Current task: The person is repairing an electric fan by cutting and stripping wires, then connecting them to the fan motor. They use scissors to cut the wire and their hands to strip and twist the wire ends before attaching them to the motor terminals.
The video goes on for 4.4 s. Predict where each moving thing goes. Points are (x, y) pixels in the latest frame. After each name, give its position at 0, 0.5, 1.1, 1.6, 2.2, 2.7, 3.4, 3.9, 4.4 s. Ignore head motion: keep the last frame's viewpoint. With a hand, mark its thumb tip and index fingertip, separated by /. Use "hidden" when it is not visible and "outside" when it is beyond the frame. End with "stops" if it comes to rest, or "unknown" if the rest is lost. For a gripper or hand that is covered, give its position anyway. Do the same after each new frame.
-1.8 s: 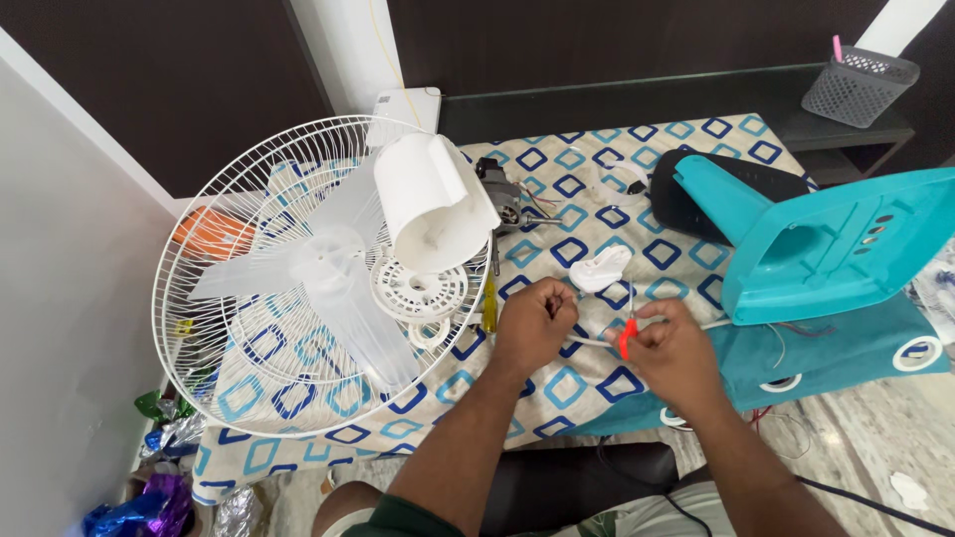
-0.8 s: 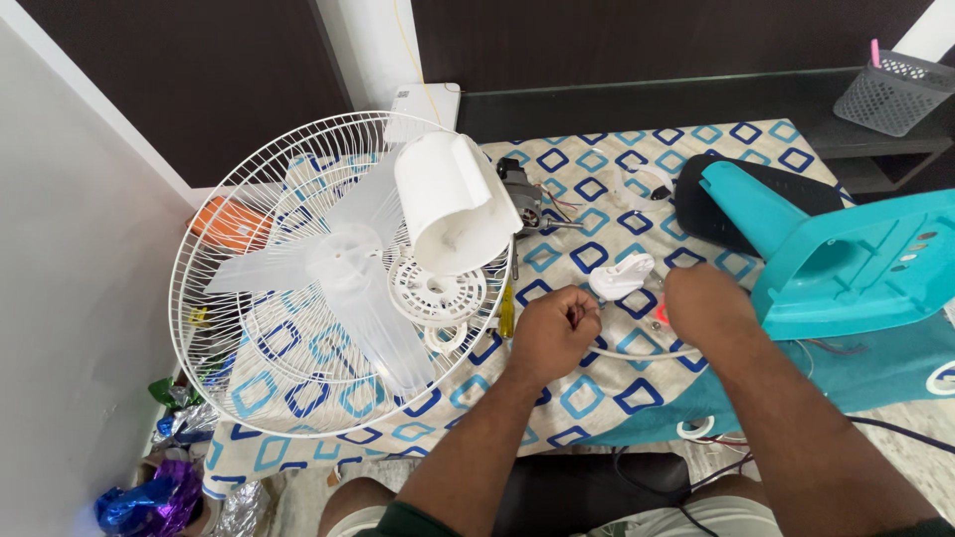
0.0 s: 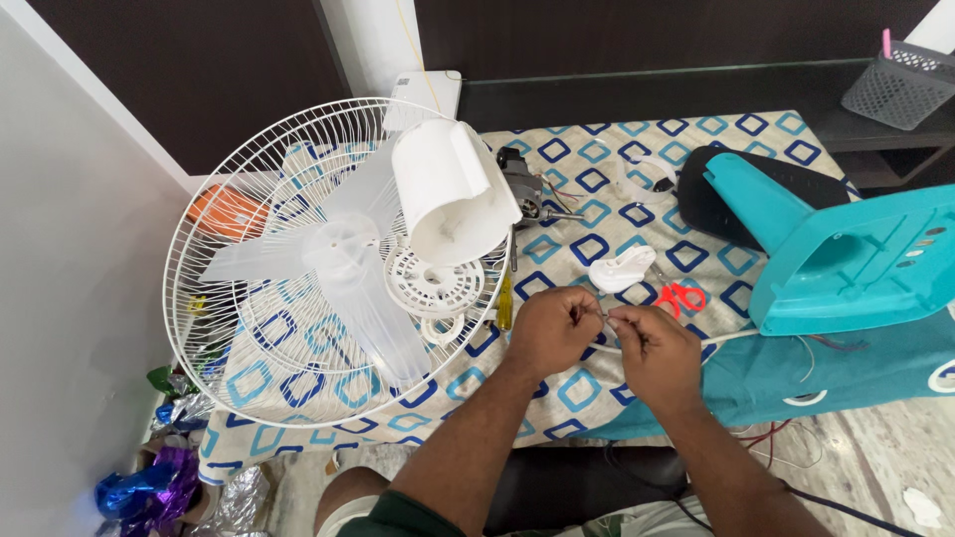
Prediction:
right hand: (613, 320)/(616, 310) (612, 317)/(619, 320) (645, 294)/(629, 304) (616, 311)/(619, 319) (629, 312)/(632, 293) (616, 314)/(618, 321) (621, 319)/(626, 299) (618, 310)/(623, 315) (647, 298)/(637, 310)

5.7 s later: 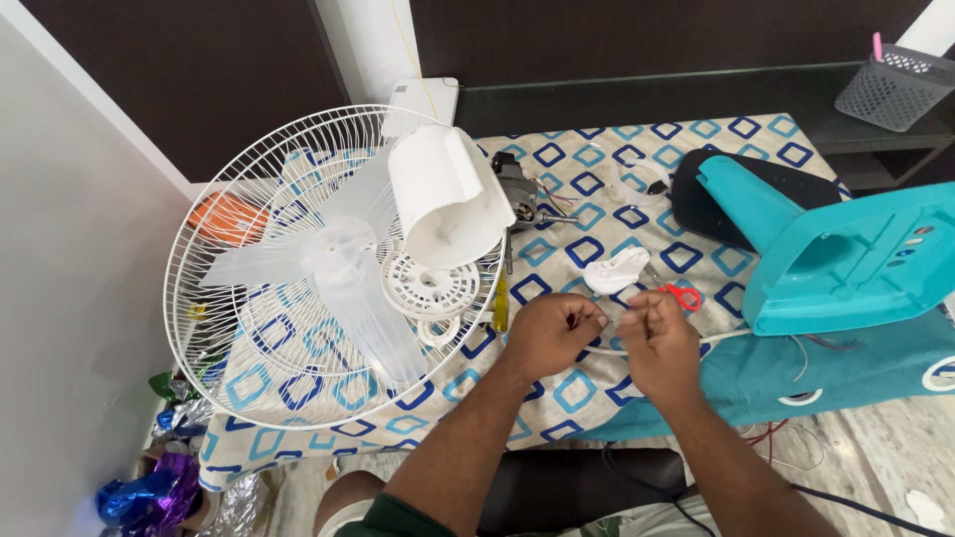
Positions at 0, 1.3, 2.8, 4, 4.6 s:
white power cable with thin wire ends: (610, 352) (610, 348) (606, 387) (614, 389) (613, 378)
left hand: (604, 323)/(598, 326) (598, 320)/(594, 279) (560, 362)/(570, 371) (533, 358)/(548, 359) (523, 365)/(529, 365)
right hand: (626, 312)/(630, 305) (616, 320)/(620, 335) (584, 382)/(579, 361) (584, 371)/(585, 373) (585, 368)/(584, 369)

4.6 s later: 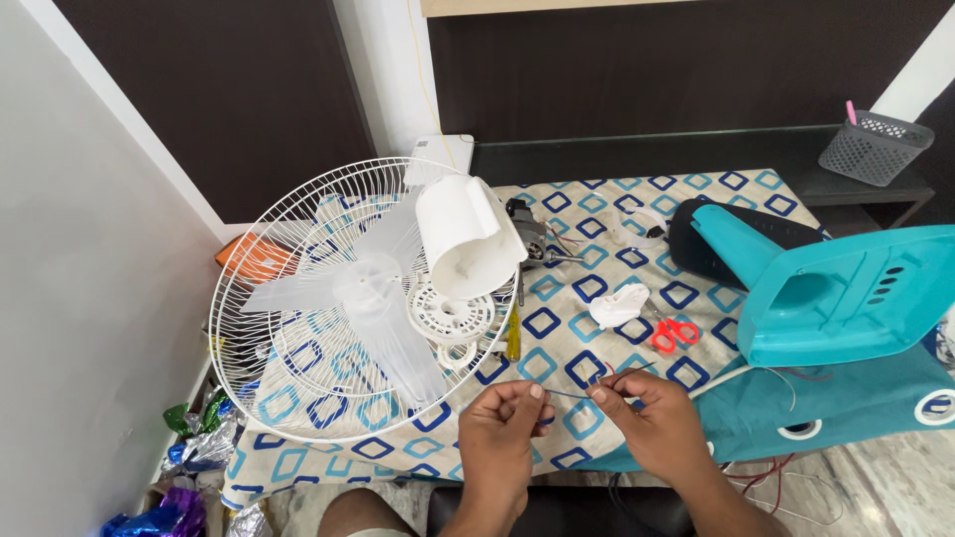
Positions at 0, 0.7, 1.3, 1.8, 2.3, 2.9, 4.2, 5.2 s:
white power cable with thin wire ends: (621, 403) (628, 400) (650, 377) (718, 378) (718, 381) (716, 379) (715, 386) (718, 389)
grey metal fan motor: (528, 236) (528, 236) (528, 236) (534, 227) (523, 233) (565, 234) (578, 259) (566, 309)
left hand: (536, 389)/(541, 390) (535, 388)/(546, 394) (551, 348)/(533, 333) (552, 277)/(549, 277) (534, 259)/(546, 265) (560, 257)/(575, 264) (573, 300)/(599, 309) (552, 350)/(575, 360)
right hand: (594, 394)/(593, 396) (607, 388)/(600, 394) (607, 354)/(622, 350) (650, 324)/(651, 328) (652, 325)/(648, 337) (648, 327)/(644, 337) (626, 338)/(623, 338) (658, 323)/(643, 344)

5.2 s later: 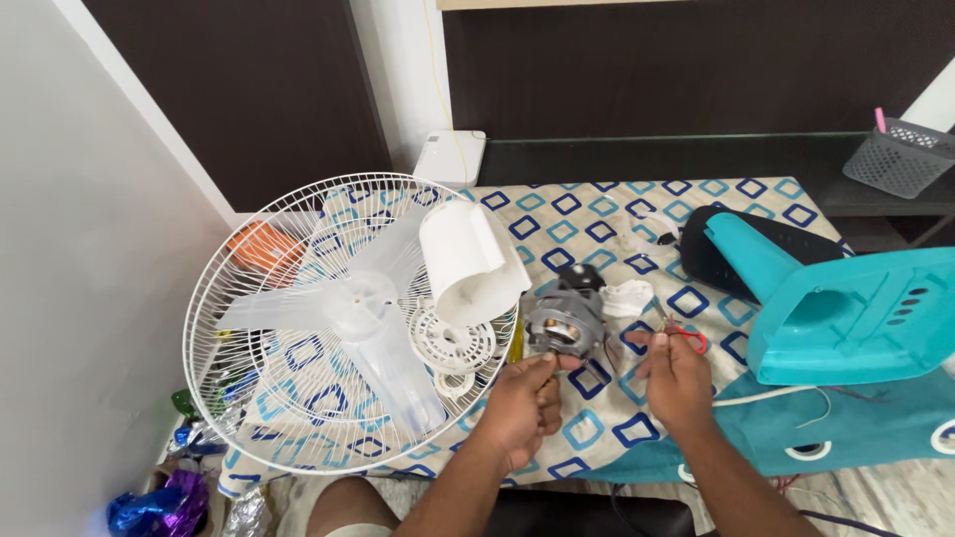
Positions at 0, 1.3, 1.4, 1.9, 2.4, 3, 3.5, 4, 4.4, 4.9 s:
white power cable with thin wire ends: (716, 403) (713, 402) (711, 400) (709, 403) (716, 403) (721, 402) (721, 402) (728, 399) (667, 370) (663, 369)
grey metal fan motor: (566, 318) (557, 325) (556, 325) (553, 324) (553, 333) (553, 312) stops
left hand: (549, 358)/(572, 369) (544, 366)/(562, 383) (543, 365)/(562, 383) (545, 365)/(563, 384) (566, 395)/(548, 380) (619, 459)/(610, 433) (604, 385)/(611, 368) (608, 339)/(614, 339) (615, 311)/(611, 309) (618, 312)/(613, 310)
right hand: (659, 333)/(643, 352) (645, 334)/(636, 351) (642, 332)/(637, 351) (640, 337)/(635, 353) (643, 336)/(645, 351) (651, 337)/(634, 345) (652, 336)/(641, 355) (665, 335)/(649, 345) (672, 333)/(661, 336) (668, 331)/(658, 335)

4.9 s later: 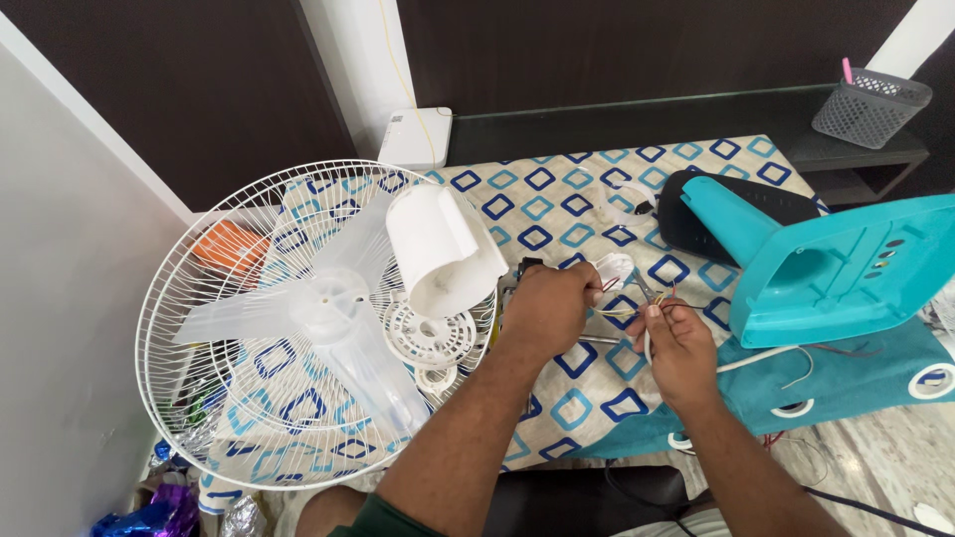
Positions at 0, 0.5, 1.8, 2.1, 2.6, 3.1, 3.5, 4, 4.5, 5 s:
white power cable with thin wire ends: (648, 346) (646, 348) (627, 337) (635, 352) (620, 351) stops
left hand: (598, 293)/(594, 291) (600, 298)/(594, 290) (610, 289)/(610, 291) (613, 294)/(611, 296) (615, 302)/(614, 297) (615, 303)/(610, 294) (608, 300)/(616, 291) (607, 302)/(610, 297) stops
right hand: (650, 307)/(640, 313) (641, 312)/(635, 315) (615, 334)/(615, 336) (636, 320)/(630, 305) (614, 310)/(606, 293) (615, 317)/(610, 309) (619, 314)/(612, 311) (614, 315)/(610, 310) (617, 316)/(611, 308) (621, 312)/(608, 312)

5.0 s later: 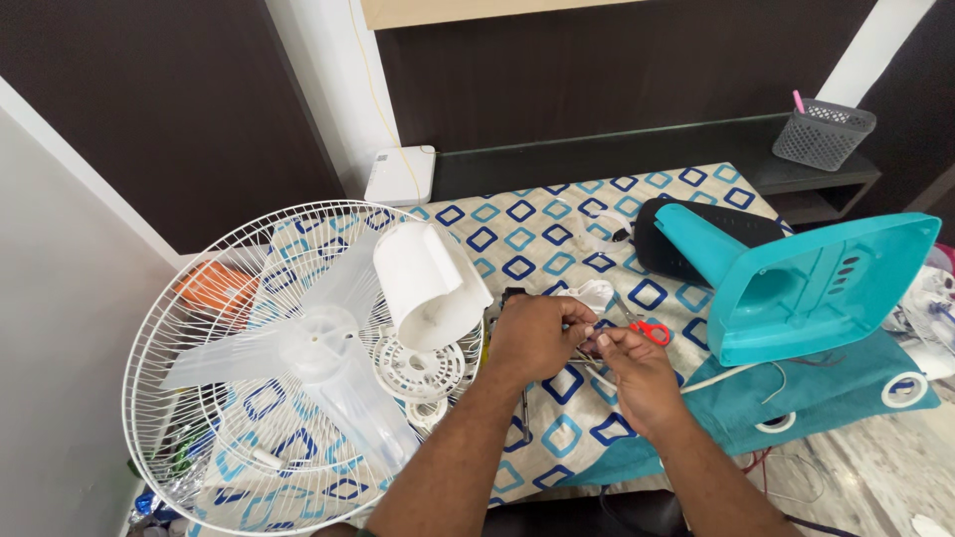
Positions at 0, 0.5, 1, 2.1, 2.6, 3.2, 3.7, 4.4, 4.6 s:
left hand: (591, 329)/(589, 324) (591, 328)/(588, 323) (592, 328)/(592, 323) (585, 332)/(580, 333) (584, 331)/(580, 331) (580, 338)/(579, 337) stops
right hand: (603, 338)/(590, 339) (601, 340)/(591, 340) (597, 342)/(587, 344) (600, 337)/(597, 319) (598, 338)/(597, 328) (593, 331)/(599, 331) (600, 316)/(597, 348) (590, 324)/(593, 329) (582, 314)/(594, 334)

